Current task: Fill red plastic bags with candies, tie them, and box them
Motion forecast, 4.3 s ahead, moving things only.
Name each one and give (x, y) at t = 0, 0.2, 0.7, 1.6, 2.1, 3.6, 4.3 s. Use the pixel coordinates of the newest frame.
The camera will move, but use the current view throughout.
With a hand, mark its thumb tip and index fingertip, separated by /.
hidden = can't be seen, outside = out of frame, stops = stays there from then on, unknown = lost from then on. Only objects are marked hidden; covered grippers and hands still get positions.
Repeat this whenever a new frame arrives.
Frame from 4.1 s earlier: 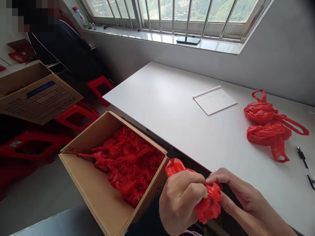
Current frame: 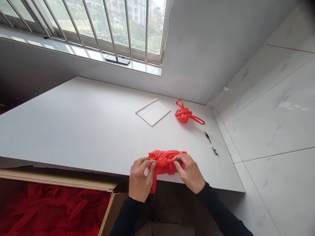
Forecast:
red plastic candy bag: (165, 162) (160, 163) (161, 161) (156, 164) (162, 165) (157, 173) (155, 170)
left hand: (152, 163)/(153, 162) (140, 162)/(140, 157) (140, 160)/(138, 150) (150, 177)/(139, 172) (147, 179)/(134, 164) (139, 185)/(136, 168) (136, 185)/(131, 169)
right hand: (177, 161)/(174, 161) (184, 158)/(182, 155) (185, 154)/(185, 151) (170, 170)/(164, 167) (193, 168)/(192, 151) (162, 170)/(160, 166) (158, 158)/(158, 156)

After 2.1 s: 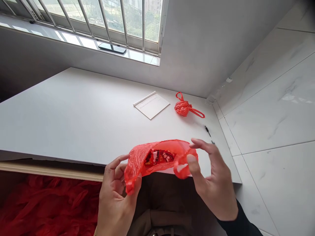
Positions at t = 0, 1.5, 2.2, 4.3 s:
red plastic candy bag: (158, 158) (155, 165) (152, 163) (154, 160)
left hand: (143, 172)/(129, 157) (134, 178)/(131, 161) (131, 178)/(126, 162) (137, 176)/(129, 156)
right hand: (190, 161)/(190, 144) (160, 162)/(157, 158) (156, 151)/(155, 149) (163, 157)/(158, 154)

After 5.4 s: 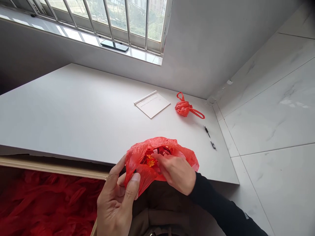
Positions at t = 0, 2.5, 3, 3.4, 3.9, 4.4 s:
red plastic candy bag: (155, 160) (143, 214) (133, 207) (137, 203) (147, 205) (157, 164)
left hand: (138, 174)/(129, 155) (136, 200)/(154, 215) (135, 200)/(148, 198) (141, 215)/(156, 208) (137, 214)/(142, 224) (135, 168)/(131, 178)

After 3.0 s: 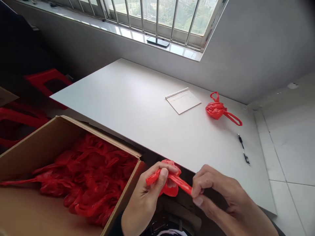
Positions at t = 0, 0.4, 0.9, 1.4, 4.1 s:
red plastic candy bag: (168, 178) (170, 178) (183, 181) (189, 152) (67, 195)
left hand: (171, 173)/(180, 177) (172, 188)/(187, 188) (171, 185)/(180, 193) (168, 149)/(165, 157) (62, 190)/(49, 194)
right hand: (196, 191)/(195, 198) (187, 163)/(175, 167) (199, 176)/(197, 175) (222, 144)/(220, 146) (177, 190)/(169, 190)

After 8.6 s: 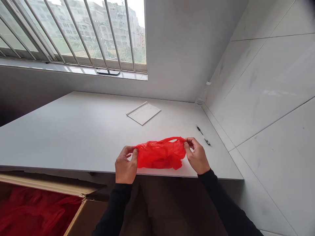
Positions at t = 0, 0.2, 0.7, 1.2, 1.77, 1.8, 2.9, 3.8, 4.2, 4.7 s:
red plastic candy bag: (160, 154) (161, 153) (158, 159) (157, 168) (152, 169) (152, 168) (163, 160) (152, 165) (153, 165) (156, 165)
left hand: (139, 149)/(140, 149) (148, 153)/(146, 140) (136, 153)/(137, 150) (135, 164)/(138, 161) (135, 167)/(136, 156) (134, 167)/(135, 156) (147, 171)/(143, 164) (126, 160)/(128, 154) (138, 166)/(133, 151) (141, 168)/(133, 150)
right hand: (182, 143)/(180, 143) (180, 144)/(181, 137) (191, 148)/(196, 138) (172, 165)/(169, 164) (164, 159)/(163, 153) (164, 158)/(164, 153) (171, 148)/(166, 147) (160, 164)/(153, 156) (160, 166)/(154, 161) (172, 170)/(166, 164)

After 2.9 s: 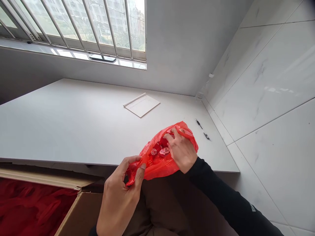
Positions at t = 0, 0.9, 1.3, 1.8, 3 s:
red plastic candy bag: (162, 154) (151, 159) (152, 158) (155, 159) (152, 155)
left hand: (146, 165)/(142, 158) (123, 153)/(125, 148) (136, 161)/(130, 144) (140, 162)/(131, 143) (136, 157)/(129, 141)
right hand: (171, 142)/(165, 141) (158, 158)/(151, 149) (158, 160)/(152, 155) (170, 164)/(165, 158) (160, 157)/(159, 154)

